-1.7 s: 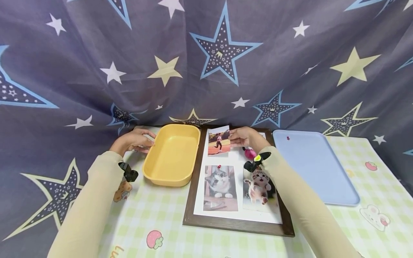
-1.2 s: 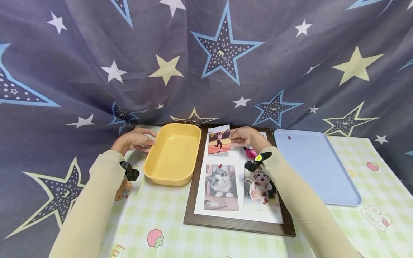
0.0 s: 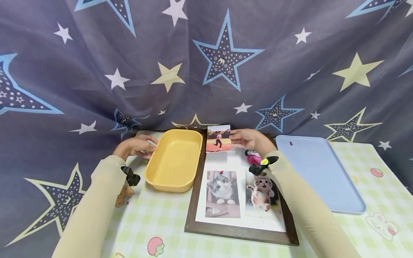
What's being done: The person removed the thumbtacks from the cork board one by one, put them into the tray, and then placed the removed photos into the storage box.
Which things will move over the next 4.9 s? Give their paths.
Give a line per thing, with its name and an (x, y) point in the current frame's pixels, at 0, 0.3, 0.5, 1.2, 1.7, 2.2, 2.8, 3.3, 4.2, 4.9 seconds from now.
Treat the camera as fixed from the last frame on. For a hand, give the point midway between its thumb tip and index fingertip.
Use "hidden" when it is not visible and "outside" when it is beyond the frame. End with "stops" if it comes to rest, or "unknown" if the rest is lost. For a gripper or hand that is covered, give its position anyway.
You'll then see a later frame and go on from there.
photo of a running person: (218, 139) (216, 139) (214, 139) (207, 142) (205, 144) (201, 144) (197, 145) (193, 146) (189, 146) (190, 148)
right hand: (225, 135) (223, 134) (221, 134) (212, 136) (209, 138) (206, 138) (202, 139) (197, 139) (193, 140) (191, 141)

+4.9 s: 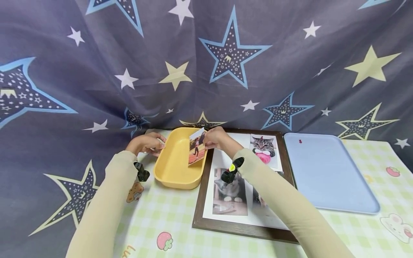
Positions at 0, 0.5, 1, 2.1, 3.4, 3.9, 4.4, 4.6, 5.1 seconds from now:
photo of a running person: (197, 146) (194, 147) (193, 148) (191, 148) (188, 148) stops

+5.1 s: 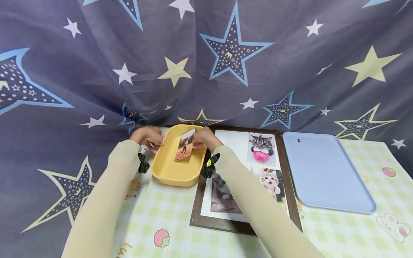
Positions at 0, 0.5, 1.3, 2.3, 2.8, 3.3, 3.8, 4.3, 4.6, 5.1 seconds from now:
photo of a running person: (185, 145) (184, 145) (183, 148) (183, 148) (183, 147) (181, 148) (180, 150) (179, 154) stops

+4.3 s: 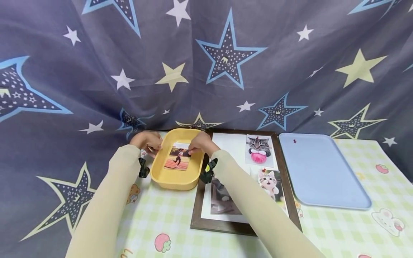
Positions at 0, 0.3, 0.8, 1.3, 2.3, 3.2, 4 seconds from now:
left hand: (158, 148) (158, 147) (158, 147) (157, 146) (192, 129) (229, 181) (231, 192)
right hand: (186, 147) (184, 146) (182, 143) (183, 139) (205, 143) (219, 157) (222, 170)

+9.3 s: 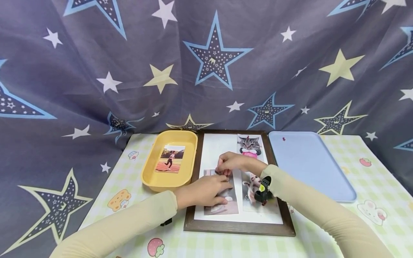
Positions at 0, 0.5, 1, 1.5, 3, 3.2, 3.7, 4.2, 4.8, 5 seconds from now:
red thumbtack: (218, 171) (219, 171) (218, 170) (219, 169) (263, 146) (269, 146) (279, 146) (285, 147) stops
right hand: (213, 170) (214, 169) (214, 169) (215, 168) (257, 143) (263, 142) (272, 143) (279, 145) stops

